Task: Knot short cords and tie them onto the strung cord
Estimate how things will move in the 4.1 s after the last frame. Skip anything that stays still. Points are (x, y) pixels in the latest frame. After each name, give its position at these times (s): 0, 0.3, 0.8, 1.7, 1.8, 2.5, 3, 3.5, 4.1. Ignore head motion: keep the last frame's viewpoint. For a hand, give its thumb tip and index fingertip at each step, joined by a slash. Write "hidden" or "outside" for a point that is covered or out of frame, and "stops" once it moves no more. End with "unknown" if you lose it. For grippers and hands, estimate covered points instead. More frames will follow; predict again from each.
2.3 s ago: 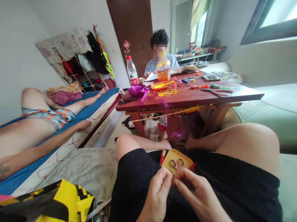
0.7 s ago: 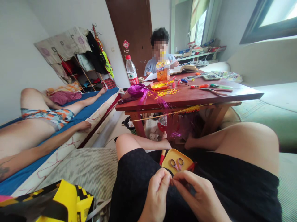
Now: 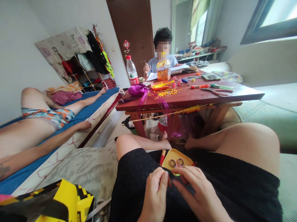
red lighter: (193, 165) hidden hidden hidden hidden hidden hidden (188, 168) (173, 168)
thin dark cord: (170, 177) (171, 178) (173, 177) (176, 179) (176, 179) (177, 180) (176, 179) (153, 164) (154, 172)
left hand: (169, 171)/(170, 186) (171, 171)/(171, 193) (173, 177)/(176, 182) (174, 179)/(174, 186) (174, 179)/(175, 187) (173, 178)/(173, 186) (173, 178)/(174, 186) (152, 167)/(159, 182) (151, 166)/(160, 189)
right hand: (176, 178)/(174, 176) (174, 178)/(173, 186) (177, 176)/(177, 182) (183, 184)/(181, 184) (181, 187)/(179, 181) (182, 186)/(183, 187) (182, 187)/(181, 182) (191, 165)/(187, 168) (173, 161)/(174, 178)

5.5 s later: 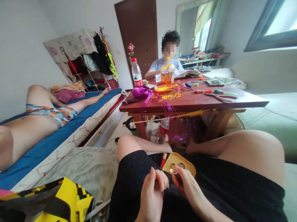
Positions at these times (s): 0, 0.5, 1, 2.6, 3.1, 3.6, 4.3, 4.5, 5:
red lighter: (177, 176) (179, 173) (190, 169) (187, 173) stops
thin dark cord: (157, 172) (157, 171) (158, 184) (152, 178) (153, 178) (152, 175) (165, 177) (166, 183) (175, 181)
short yellow cord: hidden hidden hidden (173, 101) (181, 92) (187, 99) (173, 168) (172, 163) (183, 152)
left hand: (153, 167)/(162, 191) (152, 167)/(161, 190) (150, 166)/(158, 187) (145, 165)/(154, 184) (147, 166)/(155, 185) (145, 160)/(152, 179) (152, 161)/(161, 182) (154, 161)/(163, 182) (176, 177)/(180, 183)
right hand: (175, 164)/(177, 184) (180, 159)/(179, 179) (183, 168)/(185, 168) (172, 97)/(172, 96) (178, 95)/(177, 92) (185, 112)/(183, 110) (174, 176)/(174, 175) (176, 174)/(176, 172) (187, 163)/(187, 162)

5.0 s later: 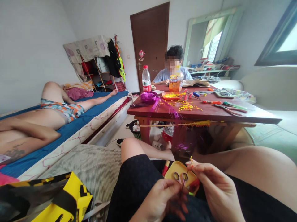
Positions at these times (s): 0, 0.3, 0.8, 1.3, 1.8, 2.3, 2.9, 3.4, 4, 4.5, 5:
short yellow cord: (191, 160) (190, 162) (194, 182) (186, 183) (186, 181) (185, 185) stops
left hand: (182, 184)/(186, 192) (182, 188)/(180, 197) (185, 188)/(188, 200) (186, 187)/(185, 197) (187, 187)/(184, 195) (187, 187)/(186, 198) (184, 188)/(187, 196) (184, 186)/(184, 192) (187, 190)/(186, 193) stops
right hand: (194, 171)/(194, 170) (193, 178)/(190, 180) (203, 200)/(193, 200) (202, 198)/(188, 194) (183, 186)/(183, 190) (185, 183)/(183, 186) (183, 182)/(184, 195) (185, 183)/(185, 191) stops

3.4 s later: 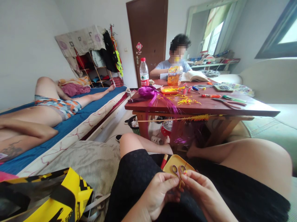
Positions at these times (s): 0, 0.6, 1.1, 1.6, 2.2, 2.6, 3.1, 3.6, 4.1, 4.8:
short yellow cord: (182, 178) (183, 176) (182, 178) (182, 176) (180, 173) (182, 170) (180, 172) (175, 160) (174, 154) (176, 157)
left hand: (181, 179)/(182, 185) (184, 182)/(183, 185) (184, 183)/(183, 185) (183, 183)/(183, 185) (181, 182)/(179, 184) (180, 181)/(181, 179) (180, 180)/(182, 178) (177, 167)/(182, 175) (179, 171)/(183, 176) (179, 157)/(175, 159)
right hand: (182, 175)/(182, 183) (181, 176)/(182, 183) (181, 175)/(182, 183) (181, 174)/(182, 183) (192, 190)/(180, 180) (193, 196)/(172, 186) (192, 184)/(173, 182) (175, 159)/(176, 165) (171, 153)/(175, 159) (183, 165)/(176, 163)

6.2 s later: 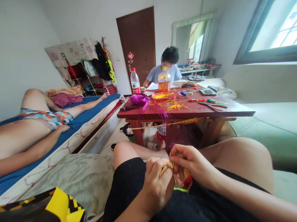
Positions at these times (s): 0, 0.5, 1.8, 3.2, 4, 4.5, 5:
short yellow cord: (170, 165) (171, 165) (169, 164) (168, 162) (172, 165) (176, 174) (170, 164)
left hand: (170, 171)/(175, 173) (174, 168)/(175, 176) (169, 174)/(175, 174) (172, 176)/(178, 176) (174, 172)/(179, 176) (177, 175)/(175, 177) (175, 182)/(184, 185)
right hand: (166, 156)/(173, 162) (171, 160)/(173, 167) (167, 160)/(172, 164) (165, 158)/(171, 164) (170, 160)/(173, 168) (183, 182)/(175, 184) (168, 161)/(173, 170)

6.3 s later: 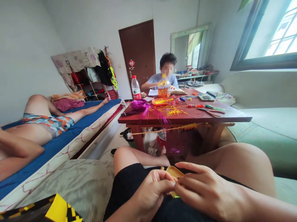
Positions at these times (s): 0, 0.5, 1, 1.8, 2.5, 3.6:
short yellow cord: (177, 181) (170, 171) (171, 173) (173, 181) (173, 188) (172, 188)
left hand: (179, 185)/(175, 187) (176, 187)/(180, 196) (176, 185)/(179, 192) (170, 177)/(174, 179) (170, 188)/(174, 191) (170, 189)/(171, 191)
right hand: (183, 191)/(175, 194) (172, 174)/(173, 179) (172, 174)/(175, 186) (174, 172)/(170, 180) (171, 188)/(179, 196) (177, 188)/(172, 197)

